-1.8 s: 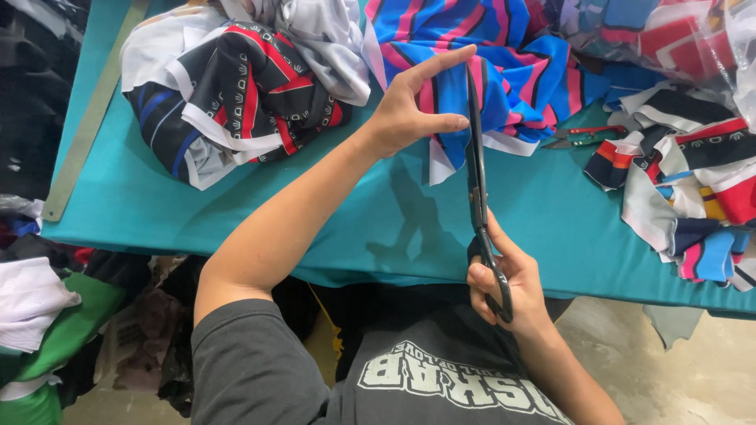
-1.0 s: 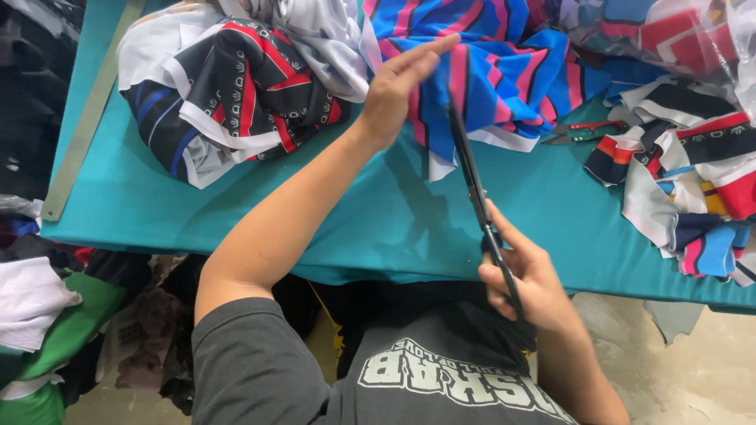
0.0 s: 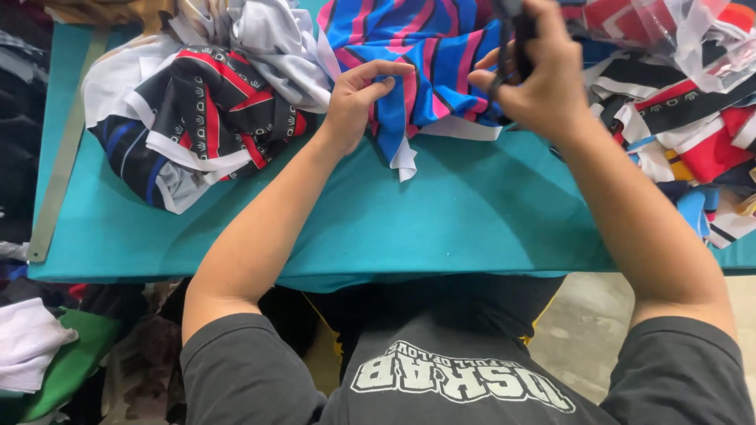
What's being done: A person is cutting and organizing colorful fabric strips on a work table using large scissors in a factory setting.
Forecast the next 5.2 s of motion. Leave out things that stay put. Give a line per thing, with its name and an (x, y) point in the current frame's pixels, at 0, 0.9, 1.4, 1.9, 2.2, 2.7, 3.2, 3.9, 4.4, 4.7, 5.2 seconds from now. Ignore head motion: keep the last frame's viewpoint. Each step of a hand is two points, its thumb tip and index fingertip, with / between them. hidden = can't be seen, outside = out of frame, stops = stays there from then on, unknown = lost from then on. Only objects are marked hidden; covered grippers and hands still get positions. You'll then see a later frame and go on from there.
large black tailor scissors: (514, 24) (624, 18) (599, 19) (599, 28) (557, 24) (467, 49) (496, 25) (495, 48) (447, 57) (494, 23) (493, 45)
blue and pink striped fabric: (423, 68) (434, 64) (439, 72) (424, 66) (417, 63) (418, 59) stops
left hand: (392, 80)/(411, 71) (441, 156)/(467, 125) (408, 93)/(406, 83) unknown
right hand: (469, 80)/(507, 5) (564, 50)/outside (547, 60)/(617, 0) (544, 63)/(622, 7) (515, 80)/(567, 16) (461, 122)/(479, 51) (473, 92)/(517, 24) (464, 113)/(506, 43) (455, 118)/(472, 56) (476, 91)/(517, 23) (473, 114)/(475, 64)

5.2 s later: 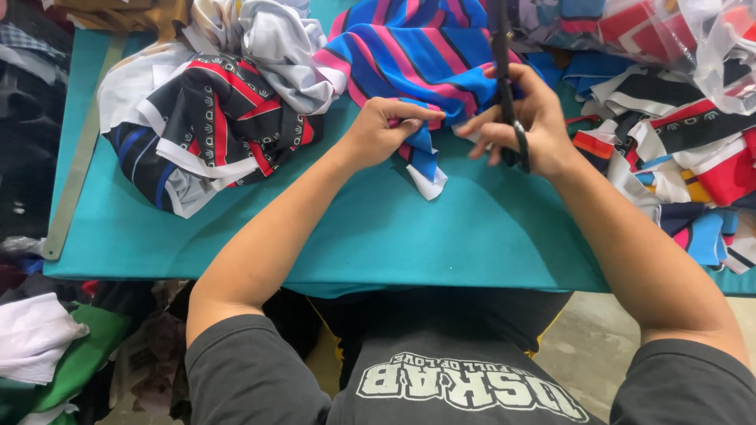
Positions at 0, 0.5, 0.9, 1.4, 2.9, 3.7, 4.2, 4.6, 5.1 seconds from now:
large black tailor scissors: (502, 61) (456, 98) (451, 107) (441, 111) (415, 103) (424, 108) (423, 109) stops
blue and pink striped fabric: (425, 66) (442, 54) (439, 54) (436, 50) (434, 47) (443, 50) stops
left hand: (417, 119)/(442, 114) (377, 26)/(376, 0) (360, 17)/outside (372, 32)/outside (397, 56)/outside (407, 62)/outside (407, 62)/outside (385, 18)/outside (393, 35)/outside
right hand: (480, 130)/(483, 79) (489, 157)/(445, 113) (499, 151)/(446, 124) (488, 149)/(436, 133) (418, 161)/(412, 147) (422, 166)/(420, 152) stops

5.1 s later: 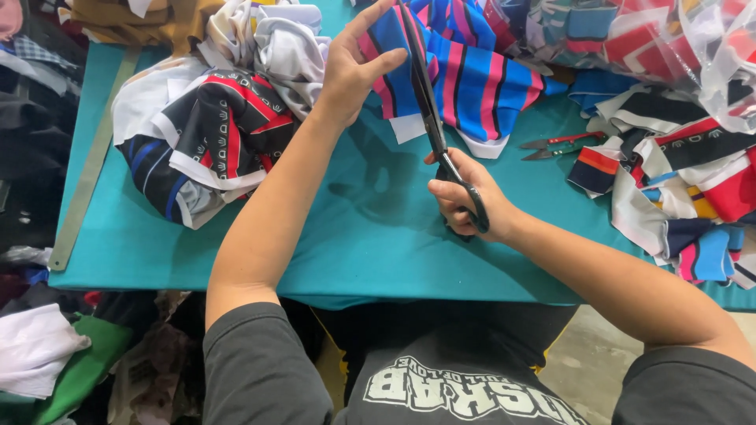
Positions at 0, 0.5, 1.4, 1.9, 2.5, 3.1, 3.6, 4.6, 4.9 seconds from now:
left hand: (404, 53)/(389, 1) (412, 67)/(388, 1) (412, 68)/(393, 6) (415, 75)/(392, 8) (403, 46)/(395, 3) (412, 67)/(392, 6) (405, 58)/(388, 5) (408, 65)/(394, 24) (412, 73)/(398, 23)

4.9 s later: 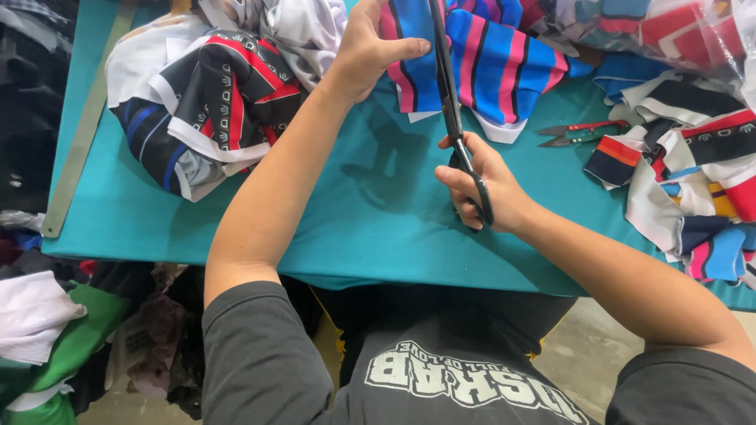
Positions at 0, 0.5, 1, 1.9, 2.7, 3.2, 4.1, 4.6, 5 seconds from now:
left hand: (431, 44)/outside (434, 52)/outside (434, 57)/outside (428, 39)/outside (429, 49)/outside (422, 22)/outside (421, 18)/outside (421, 16)/outside (427, 28)/outside

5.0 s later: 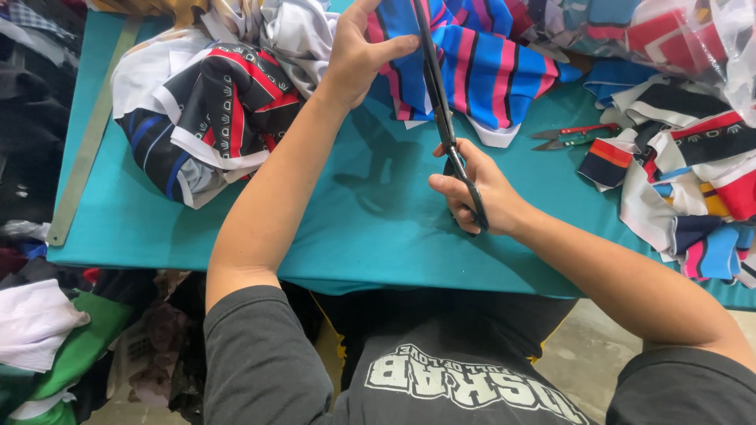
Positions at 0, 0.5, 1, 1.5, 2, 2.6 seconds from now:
left hand: (420, 38)/outside (410, 22)/outside (418, 36)/outside (417, 36)/outside (412, 28)/outside (417, 37)/outside

